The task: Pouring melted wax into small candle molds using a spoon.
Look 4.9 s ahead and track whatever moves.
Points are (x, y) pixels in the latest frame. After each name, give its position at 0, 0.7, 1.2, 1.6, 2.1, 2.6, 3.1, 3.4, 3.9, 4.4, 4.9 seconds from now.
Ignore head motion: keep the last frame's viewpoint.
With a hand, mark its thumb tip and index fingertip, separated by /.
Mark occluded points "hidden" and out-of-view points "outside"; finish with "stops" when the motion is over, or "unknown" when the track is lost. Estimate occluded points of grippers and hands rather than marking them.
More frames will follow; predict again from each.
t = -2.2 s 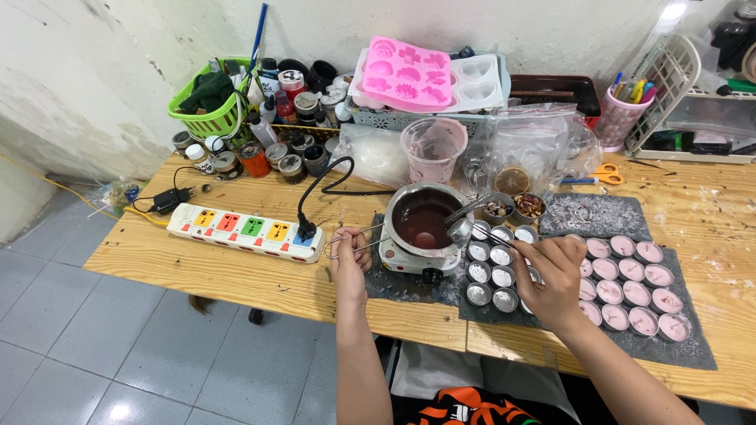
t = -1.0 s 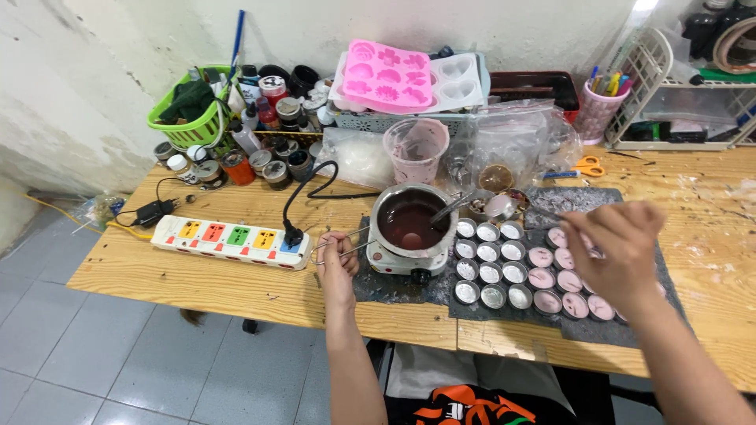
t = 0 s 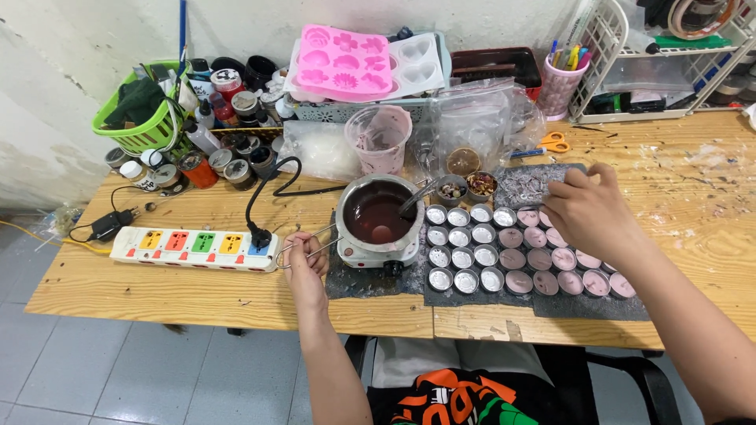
metal spoon: (418, 196) (418, 196) (418, 196) (418, 196) (418, 196) (418, 196) (418, 196) (418, 196) (399, 194) (394, 202) (409, 200)
metal tweezers: (532, 207) (520, 227) (535, 222) (535, 227) (476, 196) (405, 208) (480, 228) (483, 252) (481, 264) stops
pink wax tealight disc: (510, 237) (510, 237) (510, 237) (510, 237) (439, 202) (381, 215) (366, 221) (366, 221) (366, 221) hidden hidden
right hand: (545, 213)/(549, 207) (541, 231)/(540, 224) (552, 224)/(553, 217) (552, 232)/(552, 229) (498, 204)/(498, 198) (425, 211)/(426, 208) (491, 245)/(502, 244) (473, 257)/(489, 253) (407, 185)/(398, 183) (409, 194)/(406, 193) (424, 171)/(417, 180)

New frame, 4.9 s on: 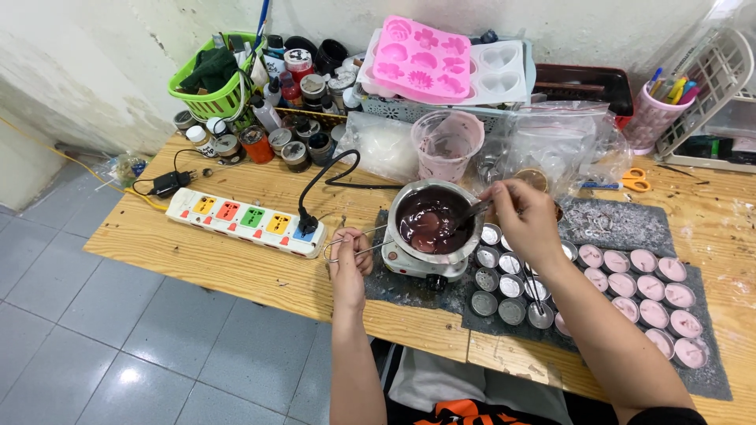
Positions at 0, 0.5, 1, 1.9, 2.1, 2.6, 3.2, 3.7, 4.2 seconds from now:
metal spoon: (469, 214) (449, 207) (440, 220) (459, 221) (445, 216) (442, 220) (443, 229) (444, 218) (457, 208)
right hand: (495, 188)/(484, 195) (488, 199)/(478, 198) (461, 232)/(453, 223) (480, 220)/(480, 218) (466, 231)/(459, 222) (466, 228)/(460, 218) (466, 232)/(458, 225) (469, 227)/(459, 220) (502, 205)/(496, 204)

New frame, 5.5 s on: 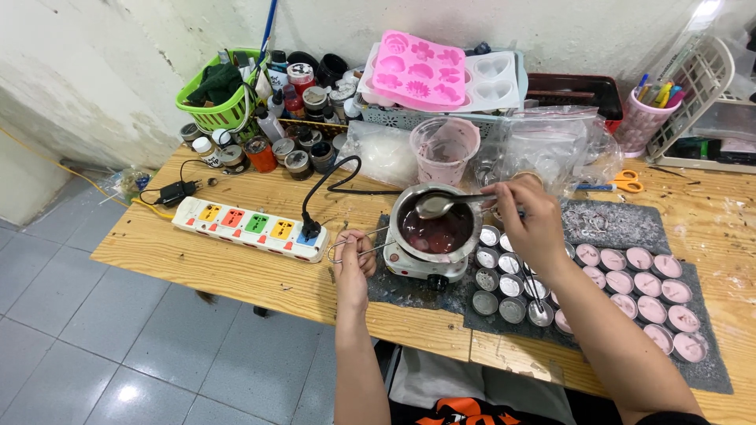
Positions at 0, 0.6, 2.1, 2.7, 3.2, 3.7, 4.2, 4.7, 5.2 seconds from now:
metal spoon: (450, 203) (463, 212) (469, 229) (465, 209) (461, 207) (468, 227) (466, 214) (466, 221) (459, 222)
right hand: (499, 187)/(487, 186) (493, 188)/(478, 199) (493, 195)/(482, 213) (522, 180)/(507, 188) (500, 199)/(497, 201) (489, 197)/(477, 210) (516, 180)/(498, 192) (497, 199)/(492, 210) (505, 185)/(488, 202)

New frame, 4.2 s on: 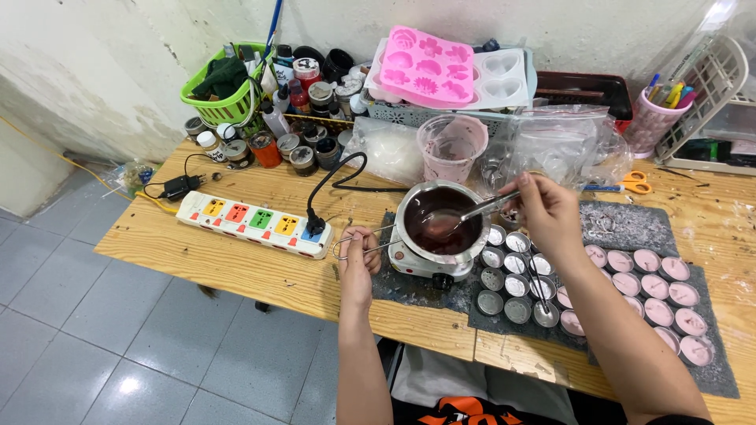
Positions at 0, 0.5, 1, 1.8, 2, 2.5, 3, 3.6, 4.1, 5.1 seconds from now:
right hand: (522, 179)/(504, 191) (503, 198)/(497, 208) (511, 183)/(494, 201) (497, 192)/(487, 201) (499, 189)/(485, 201) (519, 190)/(508, 202) (498, 192)/(489, 204) (532, 172)/(513, 186) (492, 208)/(495, 211) (513, 181)/(496, 196)

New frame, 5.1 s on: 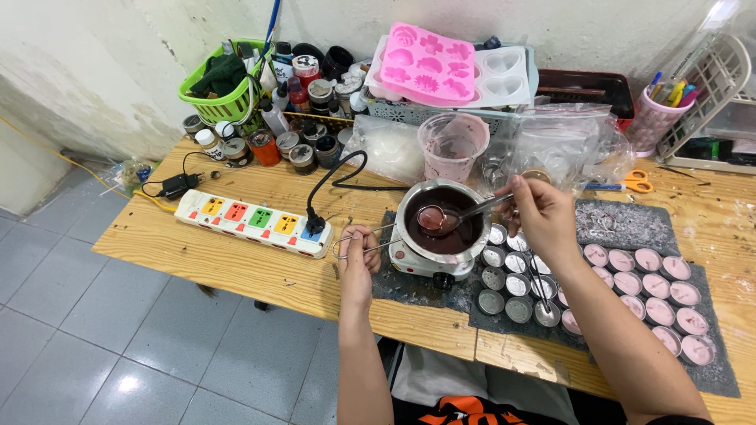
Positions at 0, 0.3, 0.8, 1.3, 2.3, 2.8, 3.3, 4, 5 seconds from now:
metal spoon: (471, 211) (465, 201) (469, 219) (469, 217) (469, 229) stops
right hand: (515, 180)/(498, 195) (497, 201)/(492, 195) (503, 191)/(490, 203) (517, 182)/(501, 195) (520, 210)/(509, 215) (512, 228)/(508, 231) (514, 239)/(512, 239) (518, 235)/(513, 235) (521, 218)/(514, 219)

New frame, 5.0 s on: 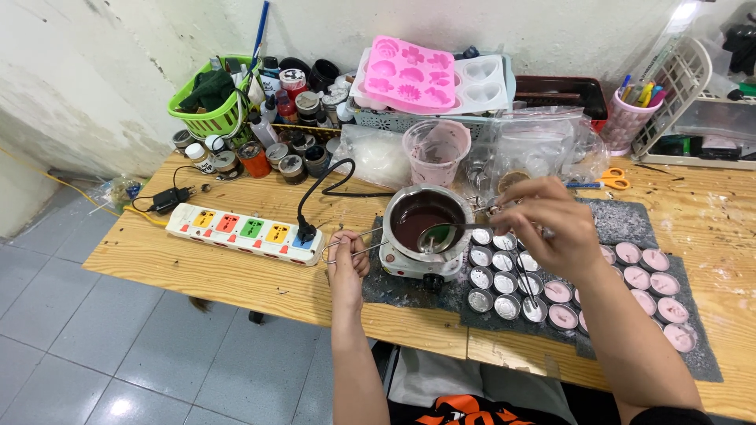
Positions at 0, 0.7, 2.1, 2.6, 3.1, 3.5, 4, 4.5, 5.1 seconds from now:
metal spoon: (455, 231) (615, 190) (469, 218) (469, 227) (473, 222) (473, 222) hidden hidden hidden
metal tweezers: (527, 283) (527, 283) (527, 283) (527, 283) (527, 268) (498, 211) (430, 238) (431, 233) (434, 226)
right hand: (502, 218)/(495, 219) (682, 193)/(662, 196) (492, 211)/(490, 211) (504, 212)/(495, 210) (517, 276)/(535, 278) (515, 219)/(516, 202) (462, 242)/(449, 231) (468, 237)/(447, 225) (471, 234)/(458, 223)

